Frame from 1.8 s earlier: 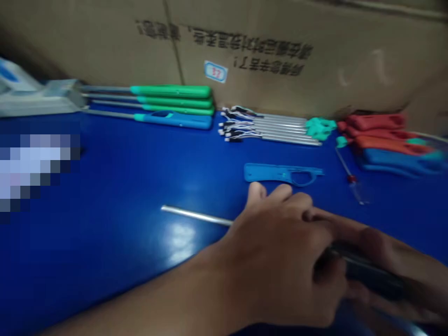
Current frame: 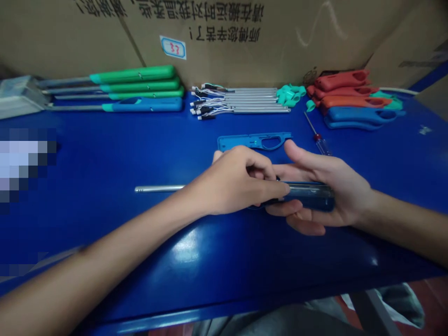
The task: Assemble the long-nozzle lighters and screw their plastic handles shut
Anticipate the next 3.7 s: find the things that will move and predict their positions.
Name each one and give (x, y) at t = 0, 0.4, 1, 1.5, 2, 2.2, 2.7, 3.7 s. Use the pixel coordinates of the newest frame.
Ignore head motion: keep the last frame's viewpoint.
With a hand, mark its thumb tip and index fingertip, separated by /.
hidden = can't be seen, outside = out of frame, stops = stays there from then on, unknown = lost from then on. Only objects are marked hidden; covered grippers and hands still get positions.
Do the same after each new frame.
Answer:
open blue long-nozzle lighter body: (255, 193) (253, 191) (248, 187) (246, 184) (247, 182) (247, 181) (246, 183) (237, 182)
clear plastic gas tank: (307, 192) (305, 192) (289, 185) (284, 179) (287, 176) (287, 176) (284, 180) (388, 152)
left hand: (289, 185)/(278, 194) (287, 189)/(275, 196) (275, 190)/(267, 171) (255, 189)/(251, 183) (257, 187)/(256, 179) (259, 177)/(262, 181) (258, 174)/(258, 182) (249, 179)/(256, 182)
right hand: (278, 141)/(262, 176) (288, 135)/(252, 178) (287, 190)/(276, 186) (288, 179)/(273, 180) (291, 180)/(274, 176) (292, 180)/(274, 174) (286, 184)/(270, 182) (403, 154)/(387, 150)

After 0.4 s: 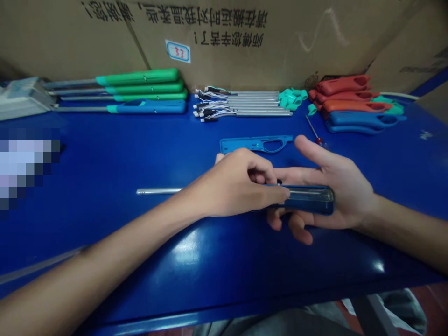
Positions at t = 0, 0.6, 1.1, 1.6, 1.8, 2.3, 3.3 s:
open blue long-nozzle lighter body: (255, 194) (251, 190) (248, 187) (249, 184) (250, 184) (248, 185) (239, 184)
clear plastic gas tank: (307, 195) (291, 188) (286, 182) (289, 179) (290, 179) (286, 183) (390, 157)
left hand: (290, 193)/(277, 199) (277, 193)/(270, 174) (257, 192)/(253, 185) (259, 189)/(259, 182) (262, 180)/(264, 184) (261, 177)/(260, 185) (252, 182)/(259, 184)
right hand: (290, 138)/(254, 181) (290, 193)/(278, 189) (290, 183)/(275, 183) (293, 183)/(277, 179) (294, 184)/(277, 177) (288, 188)/(272, 185) (405, 160)/(389, 155)

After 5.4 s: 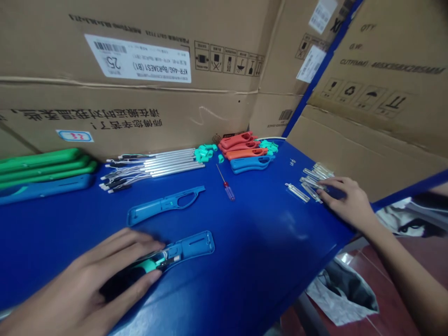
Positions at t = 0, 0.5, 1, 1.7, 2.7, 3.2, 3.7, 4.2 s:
open blue long-nozzle lighter body: hidden hidden (148, 266) (144, 283) (148, 283) (148, 278) (155, 275) (158, 274)
clear plastic gas tank: (311, 191) (311, 192) (295, 184) (200, 228) (207, 255) stops
right hand: (319, 189)/(316, 187) (321, 188)/(321, 183) (305, 187)/(308, 171) (186, 237)/(180, 233) (193, 273)/(186, 260) (191, 272)/(187, 259) (191, 271)/(189, 258) (191, 269)/(191, 259)

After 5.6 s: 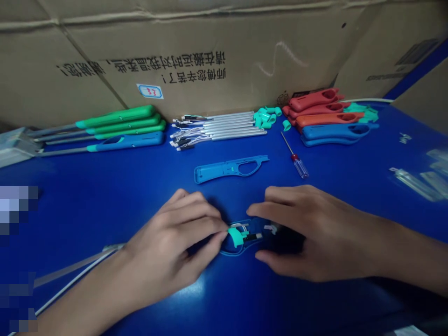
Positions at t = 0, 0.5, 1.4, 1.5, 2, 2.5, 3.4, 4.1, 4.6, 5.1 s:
clear plastic gas tank: (277, 230) (271, 233) (261, 229) (261, 229) (261, 229) (267, 244) hidden (281, 232) (275, 234) (269, 237)
left hand: (223, 232)/(229, 237) (227, 230)/(232, 235) (236, 244)/(241, 230) (237, 244)/(242, 228) (239, 243)/(247, 232) (244, 247)/(244, 232) (206, 238)/(223, 231) unknown
right hand: (261, 247)/(250, 222) (250, 250)/(252, 228) (248, 246)/(251, 221) (248, 244)/(250, 220) (248, 246)/(250, 223) (250, 254)/(245, 240) (252, 246)/(250, 241) (261, 240)/(255, 225) (261, 238)/(249, 233) (252, 243)/(250, 233)

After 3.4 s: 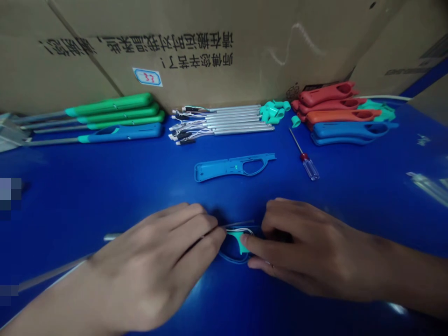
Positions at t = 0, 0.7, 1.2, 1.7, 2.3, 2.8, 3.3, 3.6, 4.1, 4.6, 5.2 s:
open blue long-nozzle lighter body: (239, 242) (240, 240) (241, 239) (233, 237) (225, 240) (224, 244) (224, 245) (223, 243) (225, 244) (221, 238) (225, 248)
clear plastic gas tank: hidden (291, 242) (284, 244) (277, 248) (264, 228) (258, 235) (259, 233) (260, 232) (265, 233) (265, 238) (265, 239)
right hand: (259, 258)/(254, 250) (269, 251)/(261, 232) (267, 247)/(254, 240) (258, 255)/(255, 241) (274, 232)/(254, 230) (272, 237)/(255, 239) (269, 238)/(251, 232) (276, 230)/(251, 234) (264, 240)/(246, 224) (268, 246)/(258, 244) (272, 241)/(261, 243)

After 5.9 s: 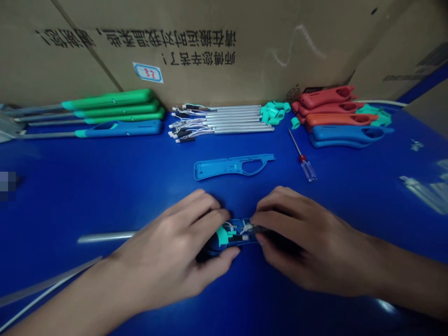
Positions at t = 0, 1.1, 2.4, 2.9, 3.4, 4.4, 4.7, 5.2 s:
open blue long-nozzle lighter body: (222, 236) (222, 235) (223, 248) (217, 231) stops
clear plastic gas tank: (260, 230) (252, 224) (254, 230) stops
left hand: (232, 243)/(233, 224) (233, 242)/(238, 224) (226, 225)/(230, 238) (223, 227)/(225, 241) (228, 228)/(232, 236) (229, 229)/(232, 237) stops
right hand: (263, 233)/(251, 231) (264, 231)/(247, 230) (264, 233)/(256, 240) (264, 232)/(254, 237) (269, 231)/(252, 233) (270, 232)/(249, 230) (268, 235)/(248, 230) (271, 233)/(245, 228)

